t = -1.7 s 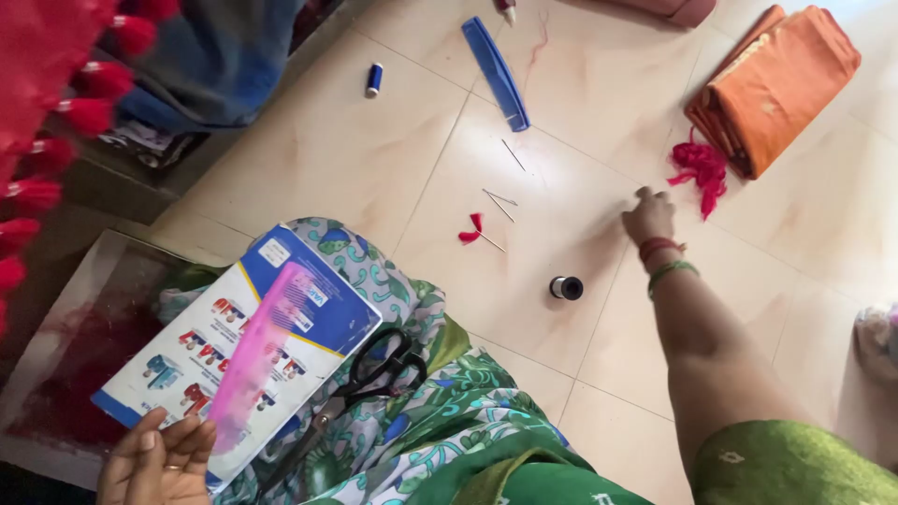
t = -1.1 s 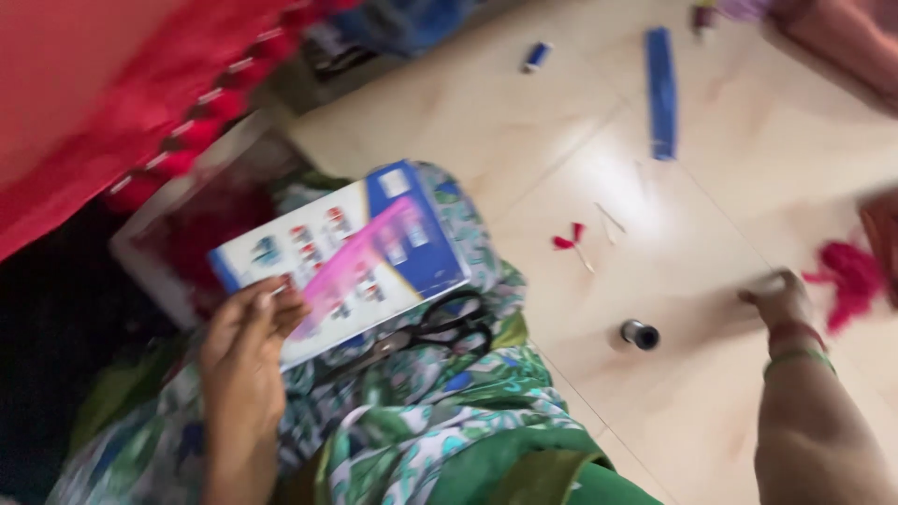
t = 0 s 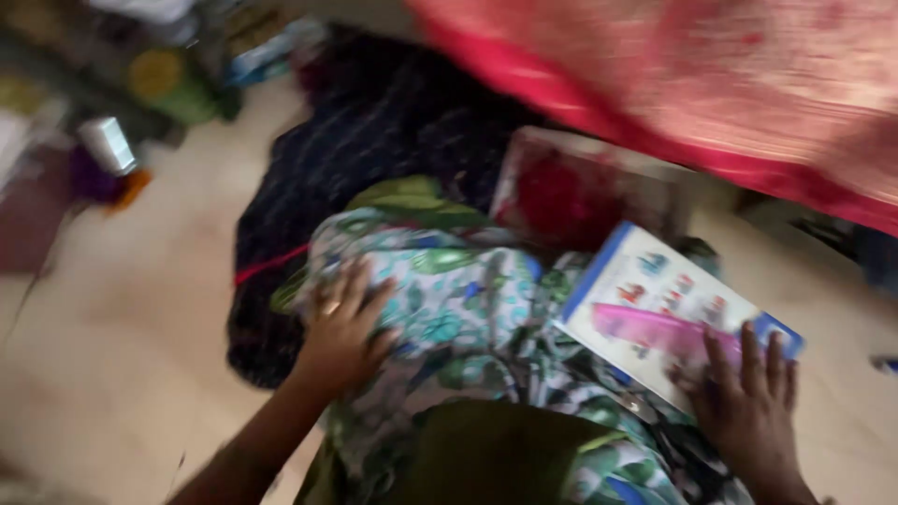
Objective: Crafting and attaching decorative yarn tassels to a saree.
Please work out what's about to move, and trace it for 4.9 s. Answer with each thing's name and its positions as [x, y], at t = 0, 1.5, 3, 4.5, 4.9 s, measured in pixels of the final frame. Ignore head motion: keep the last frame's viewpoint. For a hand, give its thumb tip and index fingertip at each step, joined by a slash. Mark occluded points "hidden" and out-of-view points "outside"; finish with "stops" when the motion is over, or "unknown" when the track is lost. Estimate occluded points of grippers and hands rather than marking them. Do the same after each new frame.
long red yarn strand: [272, 262] [286, 253] [504, 289] [522, 296] [526, 291]
left hand: [395, 330]/[390, 281] [273, 257]/[269, 259] [303, 292]/[309, 289] [436, 154]/[431, 149] [509, 169]/[505, 156]
right hand: [687, 385]/[711, 333] [685, 377]/[701, 339] [726, 311]/[714, 308] [716, 339]/[713, 336] [721, 346]/[719, 344]

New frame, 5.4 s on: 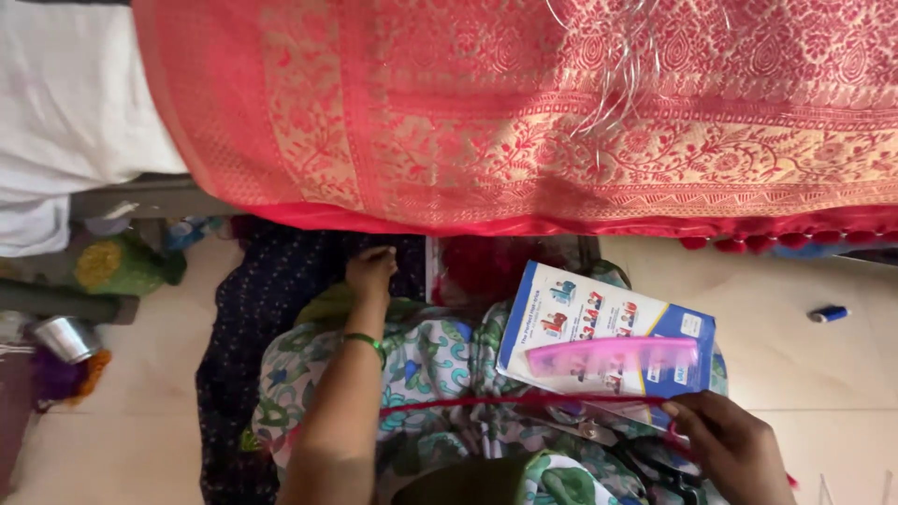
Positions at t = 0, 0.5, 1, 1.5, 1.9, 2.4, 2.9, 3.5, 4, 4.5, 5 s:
pink comb: [612, 353] [612, 353] [612, 353] [612, 353] [611, 360] [805, 425] [710, 456] [732, 459] outside outside [781, 426]
long red yarn strand: [491, 400] [504, 410] [592, 405] [569, 393] [579, 389] [560, 361] [534, 344] [539, 369] [533, 367] [527, 344] [529, 339]
left hand: [393, 249]/[392, 247] [533, 305]/[529, 264] [550, 403]/[557, 423] [553, 390]/[547, 399] [566, 384]/[559, 394] [537, 354]/[535, 364] [495, 331]/[495, 340] [519, 363]/[519, 371] [487, 362]/[493, 347] [494, 337]/[487, 333] [500, 335]/[495, 334]
right hand: [672, 413]/[672, 406] [676, 423]/[677, 418] [769, 406]/[763, 407] [758, 446]/[752, 448] [628, 371]/[624, 333] [791, 462]/[802, 449] [711, 492]/[721, 479] [716, 441]/[740, 419] [698, 422]/[684, 427] [764, 410]/[753, 411] [719, 425]/[733, 431]

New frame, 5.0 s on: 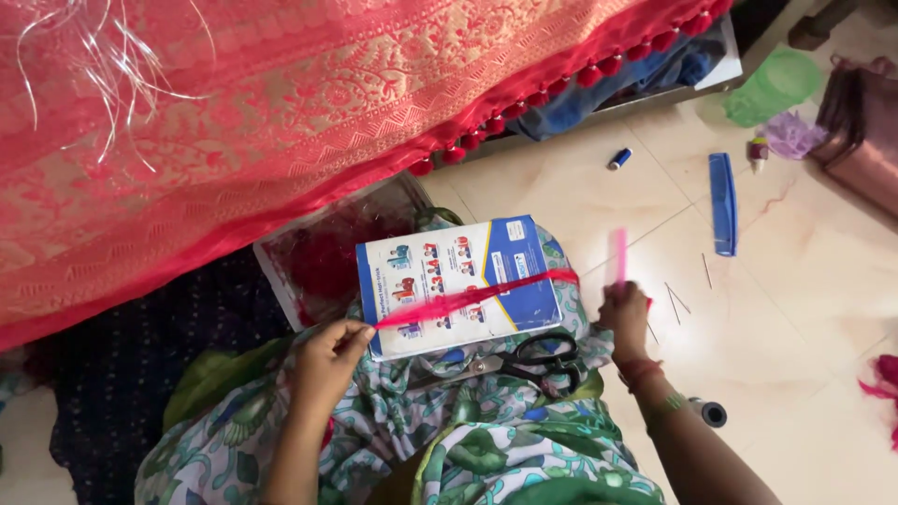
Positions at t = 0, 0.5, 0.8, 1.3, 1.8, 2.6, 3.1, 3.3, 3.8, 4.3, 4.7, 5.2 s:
pink comb: [620, 278] [614, 261] [634, 240] [626, 248] [546, 292] hidden hidden hidden hidden hidden hidden hidden
long red yarn strand: [400, 318] [416, 342] [410, 341] [390, 351] [388, 355] [372, 383] [250, 464] [223, 490] [322, 449] [368, 311] [154, 312] [197, 315]
left hand: [369, 331]/[366, 333] [385, 365]/[383, 367] [368, 369]/[363, 373] [330, 393]/[328, 401] [331, 397]/[331, 402] [362, 396]/[361, 390] outside outside [454, 359]/[431, 323] [306, 341]/[327, 357] outside/[158, 235] [160, 215]/[202, 183]
right hand: [599, 292]/[612, 290] [616, 287]/[620, 285] [635, 264]/[636, 264] [639, 267]/[645, 262] [585, 315]/[568, 293] [374, 415]/[364, 379] [421, 341]/[424, 355] [398, 347]/[400, 359] [454, 344]/[450, 342] [596, 228]/[588, 232] [400, 303]/[398, 310] [480, 167]/[470, 161]

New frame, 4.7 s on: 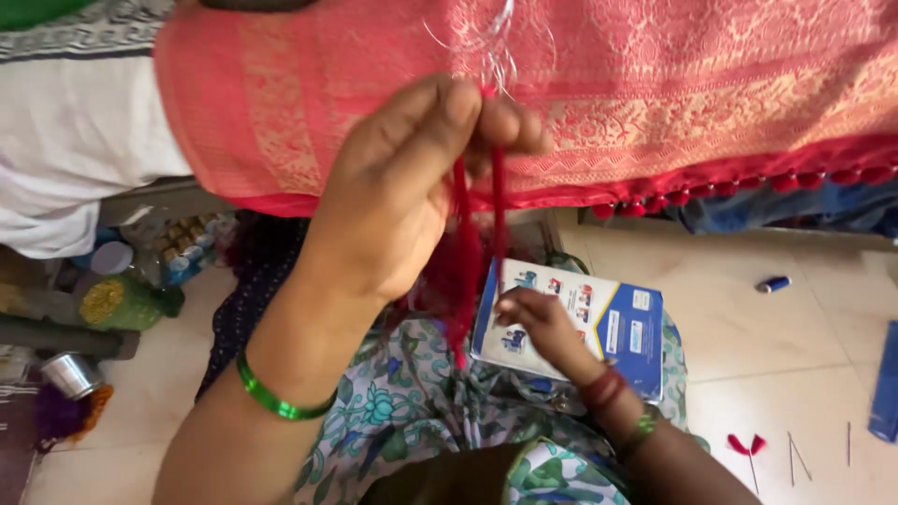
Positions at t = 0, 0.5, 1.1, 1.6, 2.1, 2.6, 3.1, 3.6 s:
long red yarn strand: [480, 182] [473, 193] [527, 239] [434, 279] [485, 332] [470, 317] [494, 313] [521, 323]
left hand: [458, 98]/[499, 142] [487, 135]/[506, 128] [512, 276]/[502, 205] [386, 304]/[368, 283] [406, 316]/[417, 318] [368, 292]/[380, 300] [503, 344]/[511, 339] [528, 311]/[521, 307]
right hand: [506, 305]/[499, 311] [636, 211]/[629, 203] [571, 247]/[501, 144] [598, 308]/[589, 314] [661, 327]/[650, 336] [706, 324]/[691, 333] [593, 362]/[587, 312] [656, 340]/[647, 335]

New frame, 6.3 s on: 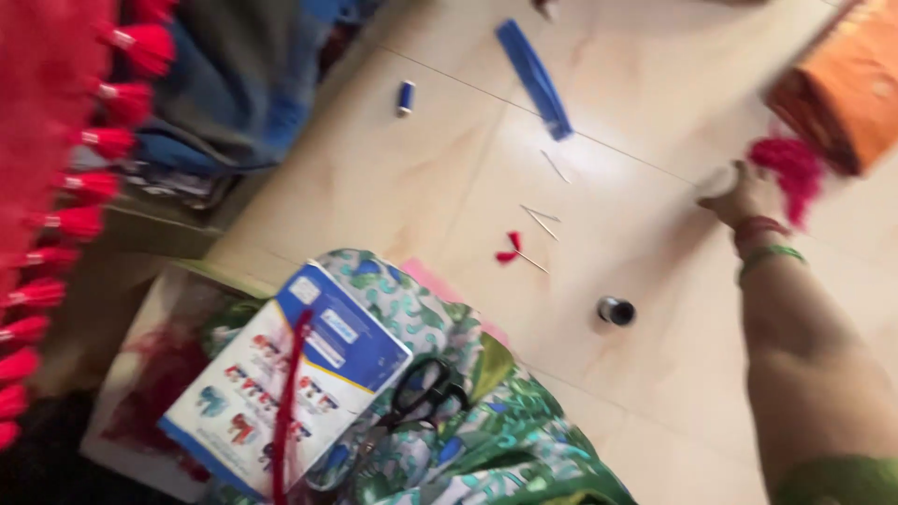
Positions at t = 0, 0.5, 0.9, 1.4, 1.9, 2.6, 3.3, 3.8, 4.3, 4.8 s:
tangled crimson yarn bundle: [790, 170] [790, 170] [720, 192] [131, 487] outside outside outside outside outside outside
right hand: [697, 201]/[736, 161] [677, 203]/[723, 164] [692, 185]/[692, 183] outside [241, 460]/[237, 448] [269, 399]/[252, 377] outside outside outside outside

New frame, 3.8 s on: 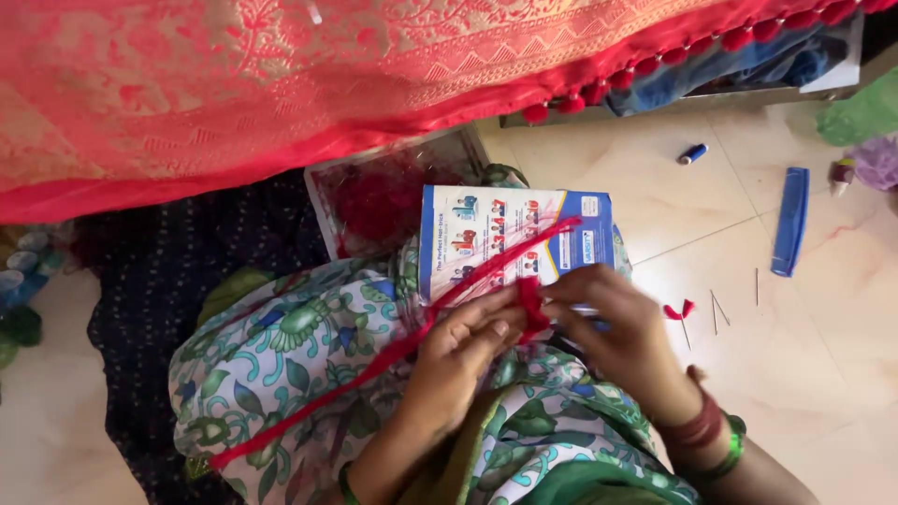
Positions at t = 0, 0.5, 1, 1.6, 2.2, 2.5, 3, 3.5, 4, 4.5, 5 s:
tangled crimson yarn bundle: [530, 309] [510, 307] [515, 323] [484, 312] [464, 336] [471, 324] [469, 324] [475, 333] [483, 317] [437, 339] [447, 331]
left hand: [502, 326]/[515, 295] [510, 327]/[501, 297] [499, 330]/[499, 319] [461, 328]/[456, 321] [448, 326]/[449, 321] [475, 331]/[468, 320] [449, 311]/[460, 312] [453, 320]/[467, 319] [442, 325]/[453, 314] [386, 313]/[398, 311] [397, 325]/[411, 318]
right hand: [568, 297]/[564, 281] [536, 320]/[537, 301] [545, 326]/[544, 311] [608, 417]/[626, 423] [492, 350]/[475, 325] [500, 340]/[500, 319] [508, 319]/[505, 294] [512, 311]/[504, 295] [527, 297]/[522, 281] [642, 253]/[613, 232] [517, 312]/[507, 308]

